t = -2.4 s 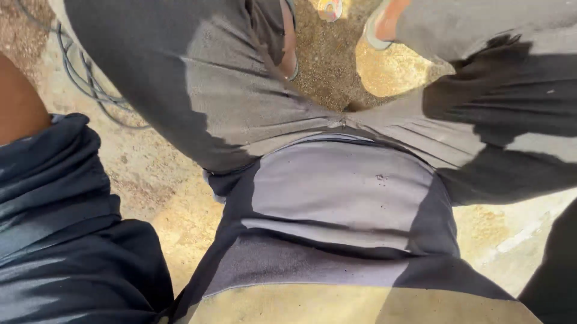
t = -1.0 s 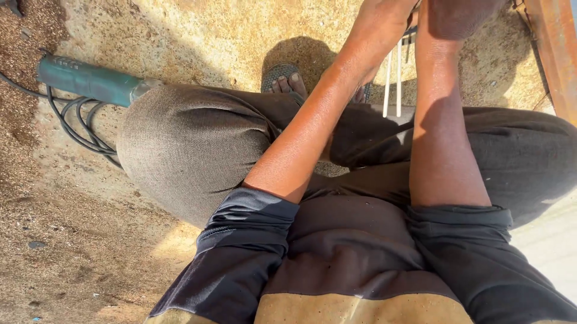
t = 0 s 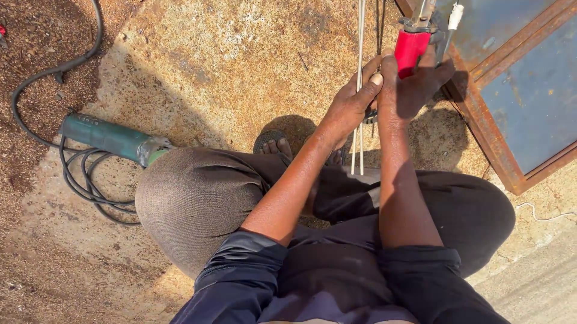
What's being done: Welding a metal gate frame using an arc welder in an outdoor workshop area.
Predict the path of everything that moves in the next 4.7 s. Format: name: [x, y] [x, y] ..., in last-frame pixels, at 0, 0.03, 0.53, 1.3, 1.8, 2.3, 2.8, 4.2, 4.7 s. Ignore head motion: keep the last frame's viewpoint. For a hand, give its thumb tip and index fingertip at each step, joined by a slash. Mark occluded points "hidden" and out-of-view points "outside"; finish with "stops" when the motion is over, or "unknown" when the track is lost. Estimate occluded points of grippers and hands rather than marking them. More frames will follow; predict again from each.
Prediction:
red electrode holder with cable: [412, 45] [412, 46] [412, 45] [406, 50] [403, 57] [400, 65] [397, 73] [403, 52] [405, 53]
bunch of welding rods: [360, 76] [360, 77] [359, 79] [354, 83] [360, 143] [360, 145] [350, 96] [351, 81] [352, 82]
left hand: [380, 77]/[380, 59] [380, 77]/[379, 59] [377, 80]/[377, 60] [372, 81]/[374, 62] [365, 102]/[361, 112] [366, 98]/[368, 107] [368, 82]/[374, 74] [371, 77]/[372, 60] [371, 78]/[373, 62]
right hand: [390, 57]/[427, 43] [390, 57]/[427, 42] [390, 55]/[433, 40] [387, 57]/[427, 45] [369, 105]/[398, 95] [369, 102]/[399, 92] [379, 69]/[413, 57] [383, 63]/[415, 52] [384, 63]/[417, 52]

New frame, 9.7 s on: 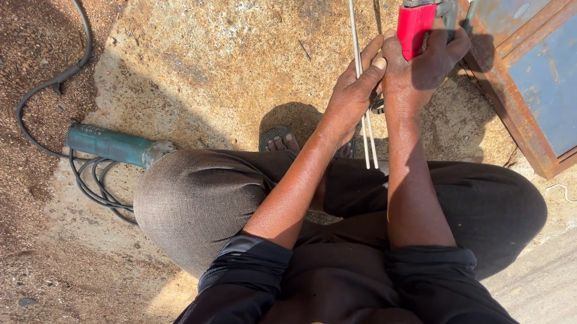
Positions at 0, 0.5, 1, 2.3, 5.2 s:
left hand: [381, 63]/[378, 38] [381, 63]/[378, 39] [381, 64]/[378, 39] [379, 66]/[376, 42] [353, 114]/[361, 113]

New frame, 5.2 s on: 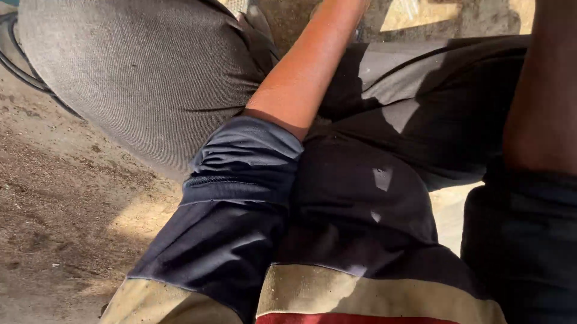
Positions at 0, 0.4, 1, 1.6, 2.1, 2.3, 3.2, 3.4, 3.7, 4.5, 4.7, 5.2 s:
bunch of welding rods: hidden [422, 6] outside outside outside outside outside outside outside outside stops

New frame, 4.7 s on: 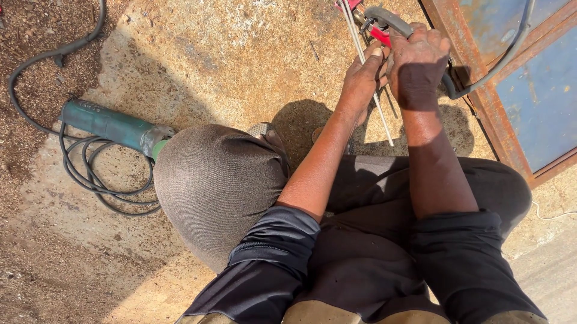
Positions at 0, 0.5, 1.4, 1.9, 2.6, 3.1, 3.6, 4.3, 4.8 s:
left hand: [375, 53]/[378, 43] [376, 52]/[378, 44] [379, 53]/[380, 44] [380, 52]/[383, 42] [377, 55]/[381, 44] [374, 61]/[378, 52] [380, 57]/[379, 46] [387, 55]/[387, 44] [387, 54]/[387, 44]
right hand: [402, 43]/[395, 33] [400, 42]/[395, 30] [401, 41]/[396, 29] [402, 39]/[396, 31] [395, 44]/[392, 29] [393, 52]/[388, 38] [399, 49]/[391, 32] [407, 41]/[401, 28] [408, 42]/[402, 33]

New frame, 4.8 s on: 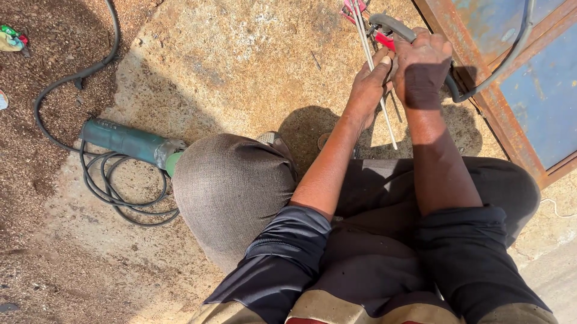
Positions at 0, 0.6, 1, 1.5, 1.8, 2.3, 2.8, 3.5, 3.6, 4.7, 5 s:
right hand: [406, 46]/[400, 37] [405, 44]/[400, 30] [407, 43]/[402, 32] [404, 46]/[401, 29] [403, 46]/[400, 32] [404, 47]/[403, 34] [407, 45]/[404, 33] [405, 46]/[403, 30] [407, 45]/[402, 28] [407, 47]/[407, 27] [409, 45]/[407, 27]

